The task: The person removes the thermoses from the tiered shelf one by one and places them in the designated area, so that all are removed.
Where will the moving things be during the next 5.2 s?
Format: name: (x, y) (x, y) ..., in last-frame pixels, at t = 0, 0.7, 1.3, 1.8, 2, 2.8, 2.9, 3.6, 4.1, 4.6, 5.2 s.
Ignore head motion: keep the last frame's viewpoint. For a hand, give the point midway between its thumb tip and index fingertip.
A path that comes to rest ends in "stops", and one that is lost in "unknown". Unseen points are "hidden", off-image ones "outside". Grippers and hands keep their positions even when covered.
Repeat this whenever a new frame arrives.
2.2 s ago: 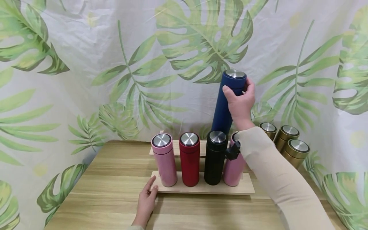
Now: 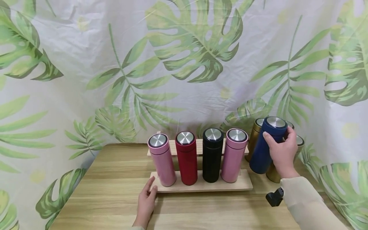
blue thermos: (267, 146) (261, 156) stops
pink thermos: (163, 160) (163, 160) (163, 160) (163, 160) (163, 160) (163, 160) (163, 160) (163, 161) (163, 161) (157, 160) (141, 153)
left hand: (148, 180) (149, 180) (149, 180) (149, 180) (148, 179) (142, 151) (145, 149) (152, 144) (155, 146) (148, 144) (133, 138)
right hand: (266, 128) (260, 140) (261, 138) (265, 126) (263, 124) (245, 155) (244, 160) (237, 176) stops

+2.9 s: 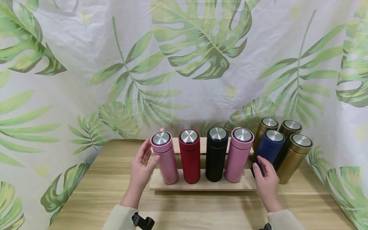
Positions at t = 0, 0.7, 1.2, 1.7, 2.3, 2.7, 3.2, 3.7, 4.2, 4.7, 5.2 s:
pink thermos: (166, 158) (166, 158) (166, 159) (160, 157) (145, 150) (138, 145) (140, 141) (141, 141) (143, 142) stops
left hand: (148, 147) (155, 142) (158, 144) (151, 142) (136, 135) (128, 133) (129, 129) (132, 129) stops
right hand: (248, 160) (241, 176) stops

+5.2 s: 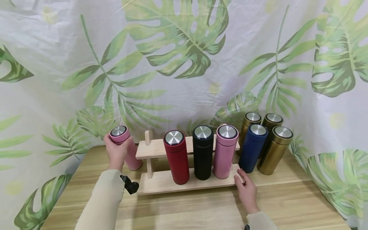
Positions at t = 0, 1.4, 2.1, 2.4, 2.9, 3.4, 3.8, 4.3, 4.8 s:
red thermos: (178, 158) (178, 158) (178, 158) (178, 158) (177, 161) (164, 165) (143, 165) (115, 166) (103, 163)
left hand: (117, 135) (142, 133) (164, 141) (167, 141) (167, 144) (152, 149) (128, 149) (100, 149) (87, 149)

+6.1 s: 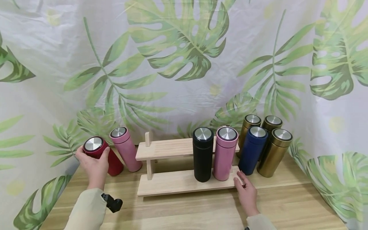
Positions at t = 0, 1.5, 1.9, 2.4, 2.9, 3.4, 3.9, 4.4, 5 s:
black thermos: (203, 155) (203, 155) (203, 155) (203, 155) (203, 155) (203, 155) (203, 154) (202, 155) (192, 157)
left hand: (91, 144) (91, 138) (89, 125) (123, 125) (161, 134) (187, 140) (195, 136) (196, 137) (183, 139)

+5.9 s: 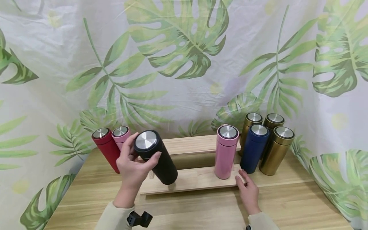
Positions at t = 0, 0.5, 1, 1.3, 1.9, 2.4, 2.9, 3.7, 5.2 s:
black thermos: (158, 159) (127, 160) (116, 164) (118, 166) (121, 167) (122, 165) stops
left hand: (143, 143) (107, 146) (97, 151) (100, 151) (104, 154) (106, 149) (107, 146) (113, 137) (204, 141)

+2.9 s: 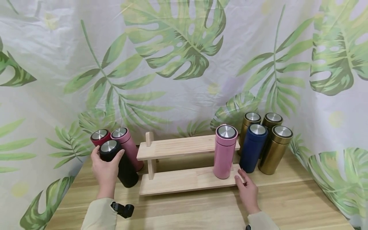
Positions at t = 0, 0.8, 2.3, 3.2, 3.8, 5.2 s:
pink thermos: (224, 152) (224, 152) (224, 152) (224, 152) (223, 154) (168, 164)
left hand: (106, 147) (112, 139) (203, 141) (219, 132) (218, 136) (155, 148)

